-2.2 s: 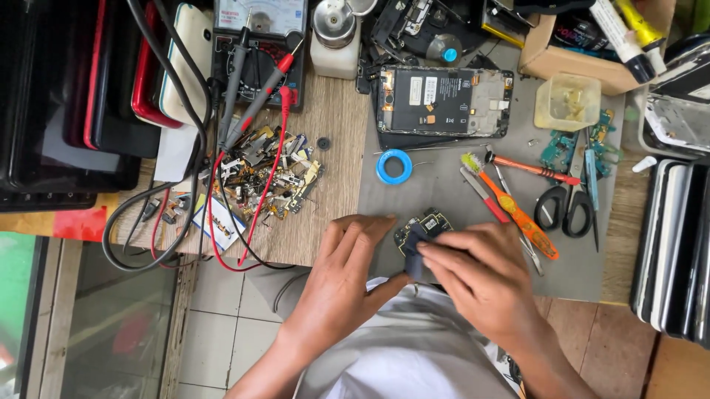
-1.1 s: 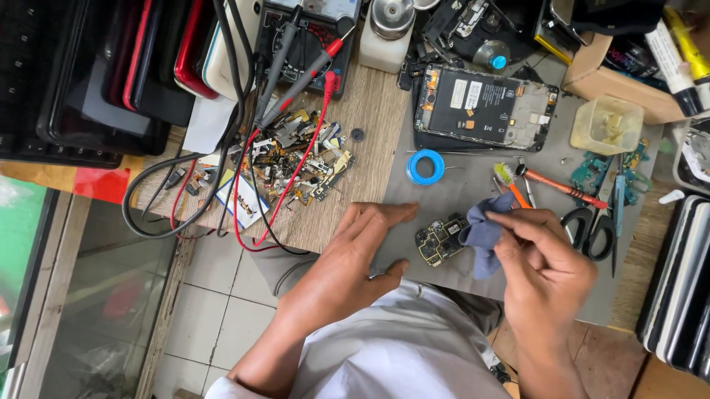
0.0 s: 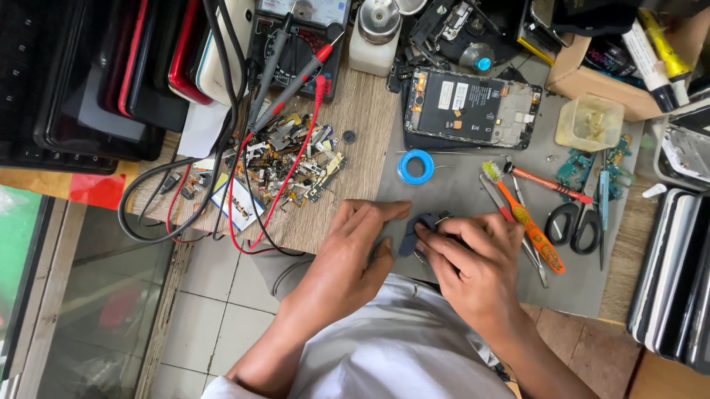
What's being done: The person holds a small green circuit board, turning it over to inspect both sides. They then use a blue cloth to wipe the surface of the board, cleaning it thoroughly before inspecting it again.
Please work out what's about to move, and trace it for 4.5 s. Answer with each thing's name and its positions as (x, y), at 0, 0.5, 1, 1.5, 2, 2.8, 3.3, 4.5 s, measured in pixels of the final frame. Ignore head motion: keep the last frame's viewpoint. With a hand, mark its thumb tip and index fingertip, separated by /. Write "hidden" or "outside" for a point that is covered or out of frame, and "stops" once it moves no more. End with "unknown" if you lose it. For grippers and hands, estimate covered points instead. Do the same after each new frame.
blue cloth: (418, 234) (430, 228) (500, 232) (441, 231) (452, 229) (461, 225) (471, 228) (474, 268)
left hand: (382, 244)/(403, 220) (393, 244)/(405, 226) (437, 268)/(427, 211) (434, 261)/(430, 214) (432, 264)/(430, 218) (433, 263)/(431, 218) (432, 264)/(432, 220) (472, 312)/(467, 263)
right hand: (425, 233)/(415, 233) (440, 231)/(436, 219) (512, 226)/(515, 205) (449, 238)/(444, 223) (464, 235)/(463, 217) (455, 234)/(456, 227) (489, 232)/(484, 222) (494, 289)/(483, 272)

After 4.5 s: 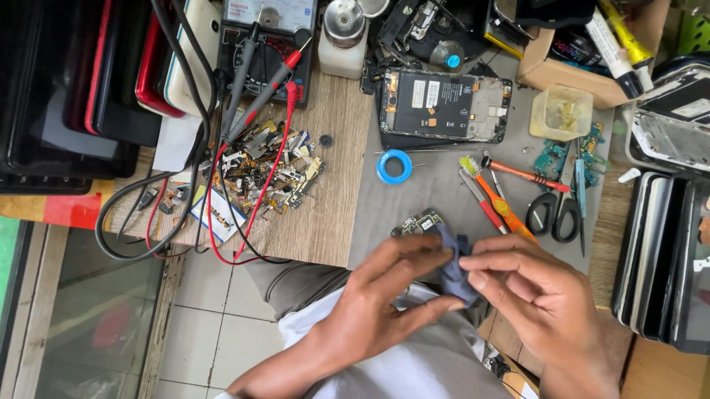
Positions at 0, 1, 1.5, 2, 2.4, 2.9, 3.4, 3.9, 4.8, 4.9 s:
blue cloth: (456, 263) (467, 278) (458, 286) (419, 227) (441, 210) (421, 217) (429, 213) (442, 226) (419, 233) (416, 236)
left hand: (454, 307)/(447, 258) (448, 278)/(459, 272) (447, 300)/(450, 263) (421, 255)/(400, 222) (418, 254)/(398, 224) (420, 256)/(400, 225) (420, 256)/(401, 224) (420, 255)/(400, 224) (409, 263)/(394, 228) (407, 265)/(394, 229)
right hand: (478, 282)/(466, 266) (480, 299)/(491, 284) (472, 295)/(473, 281) (434, 236)/(424, 225) (448, 217)/(440, 206) (430, 226)/(420, 217) (438, 221)/(428, 213) (452, 235)/(443, 224) (436, 243)/(421, 235) (434, 243)/(421, 236)

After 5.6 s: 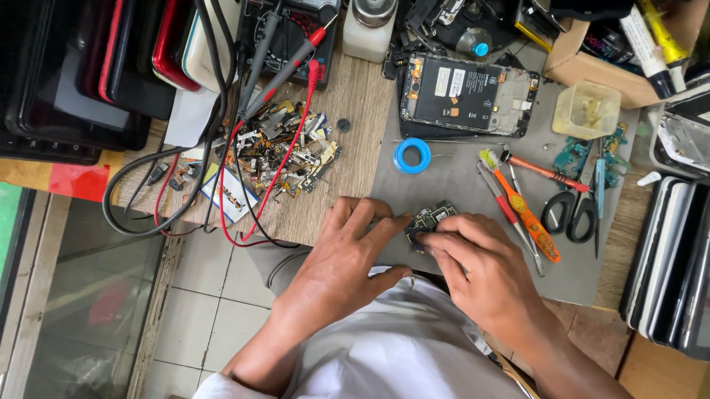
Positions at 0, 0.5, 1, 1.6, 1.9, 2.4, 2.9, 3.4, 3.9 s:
blue cloth: (419, 237) (409, 235) (426, 229) (406, 230) (429, 218) (440, 211) (423, 211) stops
left hand: (410, 270)/(410, 217) (405, 270)/(409, 216) (409, 271)/(409, 216) (425, 261)/(400, 218) (426, 255)/(400, 218) stops
right hand: (434, 243)/(423, 237) (423, 248)/(414, 242) (432, 237)/(425, 229) (422, 236)/(416, 231) (437, 225)/(430, 217) (448, 214)/(442, 202) (435, 216)/(425, 216) stops

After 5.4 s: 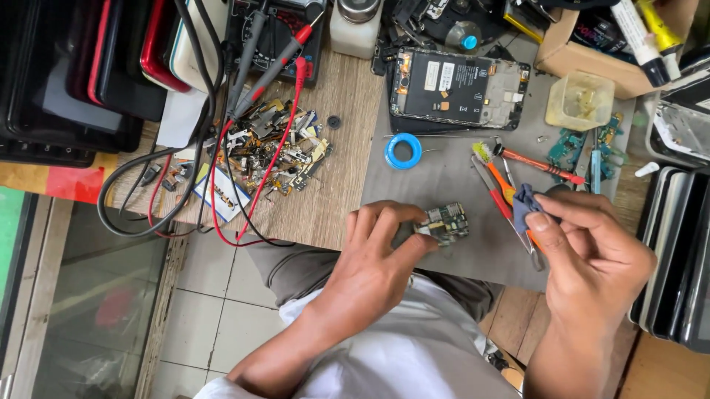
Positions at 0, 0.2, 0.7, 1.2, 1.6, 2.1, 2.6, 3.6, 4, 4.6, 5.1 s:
blue cloth: (526, 211) (507, 212) (456, 204) (450, 204) (448, 204) (436, 202) (440, 204) (419, 221) (430, 225) (424, 228) (434, 221)
left hand: (407, 247)/(429, 245) (412, 264)/(420, 227) (436, 242)/(425, 214) (435, 242)/(425, 213) (428, 241)/(418, 216) (428, 242)/(410, 226) (426, 243)/(400, 233) (384, 241)/(395, 225) (385, 239)/(396, 219) (405, 245)/(415, 212) (426, 242)/(418, 207)
right hand: (529, 218)/(546, 200) (514, 217)/(525, 205) (465, 211)/(457, 204) (460, 217)/(452, 208) (455, 217)/(446, 208) (442, 213)/(430, 206) (443, 207)/(435, 196) (429, 234)/(417, 238) (435, 231)/(428, 222) (433, 244)/(426, 239) (440, 231)/(431, 231)

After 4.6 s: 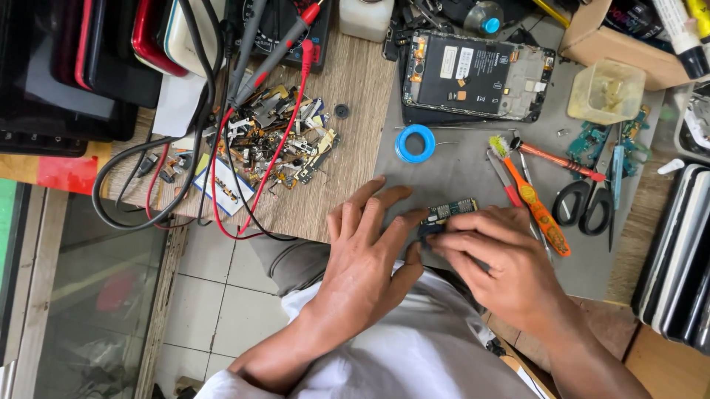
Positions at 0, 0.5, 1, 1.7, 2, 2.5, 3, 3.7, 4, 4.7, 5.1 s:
blue cloth: (432, 229) (442, 222) (475, 216) (483, 221) (452, 228) (487, 213) (464, 216) (454, 203) (496, 196) (474, 200) (469, 218)
left hand: (411, 246)/(422, 213) (433, 244)/(426, 207) (434, 245)/(426, 210) (434, 246)/(430, 208) (433, 244)/(431, 207) (434, 247)/(431, 209) (435, 247)/(432, 209) (439, 247)/(432, 210) stops
right hand: (440, 246)/(433, 240) (448, 232)/(438, 232) (481, 223)/(477, 205) (487, 230)/(488, 212) (458, 236)/(450, 238) (490, 217)/(490, 205) (465, 223)/(462, 215) (453, 212)/(448, 210) (499, 196)/(498, 186) (475, 210)/(469, 207) (470, 231)/(465, 230)

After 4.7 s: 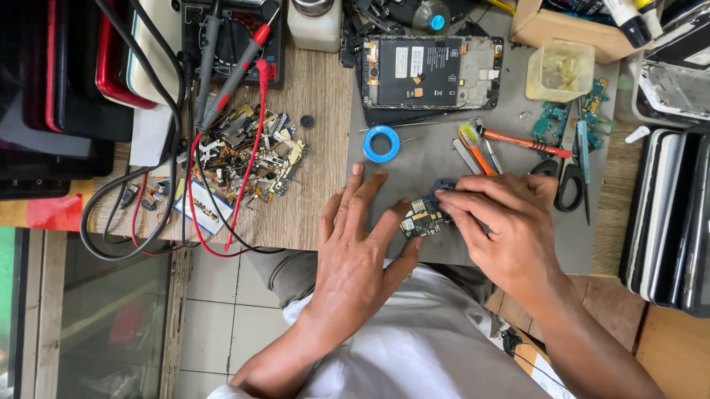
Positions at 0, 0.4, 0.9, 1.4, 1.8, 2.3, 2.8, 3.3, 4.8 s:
blue cloth: (444, 190) (440, 207) (437, 210) (434, 223) (430, 223) (461, 212) (446, 214) (444, 192) (553, 172)
right hand: (446, 199)/(440, 197) (443, 220)/(438, 220) (441, 221)/(435, 223) (441, 232)/(433, 233) (435, 231)/(428, 233) (467, 218)/(467, 208) (450, 222)/(443, 225) (448, 198)/(444, 193) unknown

